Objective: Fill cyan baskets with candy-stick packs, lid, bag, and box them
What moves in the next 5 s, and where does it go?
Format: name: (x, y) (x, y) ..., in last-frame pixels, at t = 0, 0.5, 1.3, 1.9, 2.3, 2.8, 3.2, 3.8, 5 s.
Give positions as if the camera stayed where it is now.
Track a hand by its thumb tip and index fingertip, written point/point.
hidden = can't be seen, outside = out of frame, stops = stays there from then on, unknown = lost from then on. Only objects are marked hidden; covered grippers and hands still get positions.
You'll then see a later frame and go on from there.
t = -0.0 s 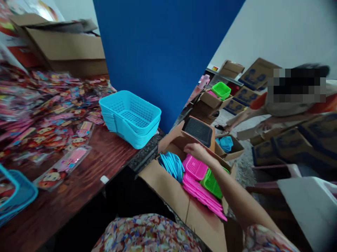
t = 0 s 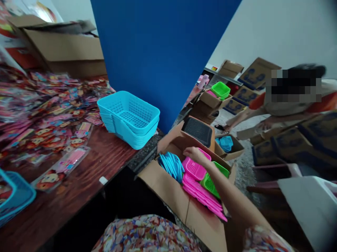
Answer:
cyan perforated lid: hidden (179, 153) (31, 231) outside outside outside outside outside outside
right hand: (184, 151)/(183, 152) (184, 150)/(182, 154) (52, 168)/(59, 168) outside outside outside outside outside outside

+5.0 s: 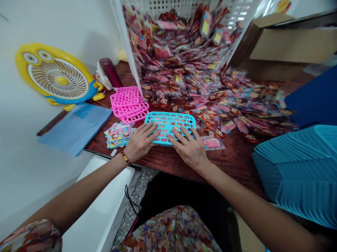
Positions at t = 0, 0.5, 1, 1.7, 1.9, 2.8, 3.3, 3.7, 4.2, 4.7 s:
cyan basket of candy-stick packs: (170, 133) (170, 133) (170, 133) (170, 137) (169, 134) (167, 134) (169, 133) (169, 129) (172, 138) (167, 148)
cyan perforated lid: (170, 129) (169, 128) (169, 128) (169, 132) (169, 129) (169, 129) (171, 130) (171, 126) (173, 134) (168, 143)
left hand: (156, 144)/(162, 131) (172, 128)/(172, 118) (172, 131)/(173, 118) (164, 116)/(167, 109) (150, 120)/(153, 113) (148, 128)/(152, 121) (157, 142)/(160, 136) (158, 130)/(161, 124) (163, 123)/(161, 113) (119, 133)/(115, 129)
right hand: (175, 145)/(166, 137) (172, 145)/(168, 136) (173, 141)/(174, 126) (175, 126)/(178, 114) (163, 131)/(162, 118) (160, 145)/(155, 133) (170, 145)/(160, 137) (171, 133)/(166, 125) (176, 127)/(177, 118) (176, 140)/(180, 130)

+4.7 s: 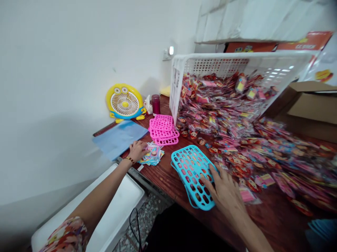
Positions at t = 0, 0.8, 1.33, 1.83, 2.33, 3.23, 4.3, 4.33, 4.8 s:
pink cartoon label card: (151, 150) (188, 163) (201, 170) (197, 169) stops
clear plastic bag: hidden hidden hidden hidden (118, 136) (119, 137) (137, 147) (140, 145) (166, 158)
left hand: (149, 150)/(147, 146) (187, 160)/(187, 151) (193, 164)/(195, 157) (170, 152)/(173, 145) unknown
right hand: (204, 175)/(209, 166) (220, 174)/(218, 163) (211, 178)/(208, 168) (208, 180)/(205, 170) (218, 180)/(216, 170) (221, 183)/(218, 173) (167, 139)/(164, 145) (164, 137)/(164, 145) (170, 134)/(170, 139)

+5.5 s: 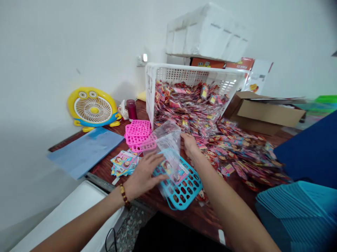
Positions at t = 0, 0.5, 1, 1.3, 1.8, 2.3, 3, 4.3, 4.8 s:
clear plastic bag: (167, 149) (166, 151) (166, 155) (174, 154) (183, 158) (183, 157) (179, 160) (206, 145) (214, 148)
left hand: (167, 174)/(165, 157) (169, 170)/(169, 168) (171, 164)/(169, 168) (167, 165)/(167, 170) (185, 168)/(185, 165) (181, 173)/(180, 175) (169, 149)/(171, 146) (177, 160)/(193, 149) (183, 164)/(201, 155)
right hand: (179, 134)/(179, 135) (179, 164)/(181, 162) (182, 164)/(181, 166) (191, 162)/(194, 163) (194, 165)/(193, 167) (185, 164)/(189, 168) (182, 159)/(188, 165) (192, 159)/(185, 153) unknown

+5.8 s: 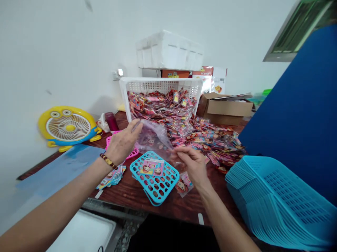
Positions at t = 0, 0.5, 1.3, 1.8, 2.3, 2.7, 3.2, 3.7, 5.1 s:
cyan basket of candy-stick packs: (154, 181) (154, 181) (152, 184) (153, 181) (162, 193) (171, 205) outside outside outside
cyan perforated lid: (154, 176) (155, 176) (153, 179) (154, 176) (163, 187) (172, 198) outside outside (236, 244)
pink cartoon label card: (153, 167) (153, 167) (153, 171) (153, 171) (153, 171) (170, 190) outside outside (234, 233)
clear plastic bag: (154, 139) (145, 135) (138, 142) (133, 140) (134, 142) (144, 149) (184, 179) (188, 184) (174, 182)
left hand: (131, 136)/(142, 124) (126, 130)/(133, 117) (121, 140)/(127, 128) (116, 142)/(119, 127) (117, 141)/(120, 128) (129, 145)/(134, 132) (169, 184)/(185, 169) (183, 211)/(206, 202) (178, 210)/(171, 194)
right hand: (178, 153)/(173, 151) (169, 178)/(168, 176) (163, 177)/(158, 172) (173, 183)/(176, 182) unknown

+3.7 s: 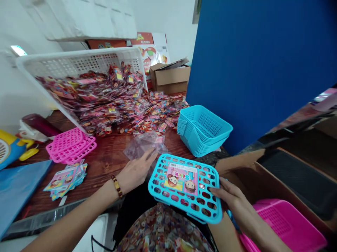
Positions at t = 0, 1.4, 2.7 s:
cyan basket of candy-stick packs: (184, 193) (177, 170) (167, 168)
cyan perforated lid: (185, 186) (176, 164) (166, 163)
pink cartoon label card: (181, 178) (171, 160) (162, 159)
clear plastic bag: (143, 148) (134, 153) (125, 153)
left hand: (144, 168)/(159, 153) (143, 170)/(134, 163) (136, 162)/(137, 161)
right hand: (210, 187)/(207, 186) (194, 167)/(198, 169) (184, 166)/(187, 167)

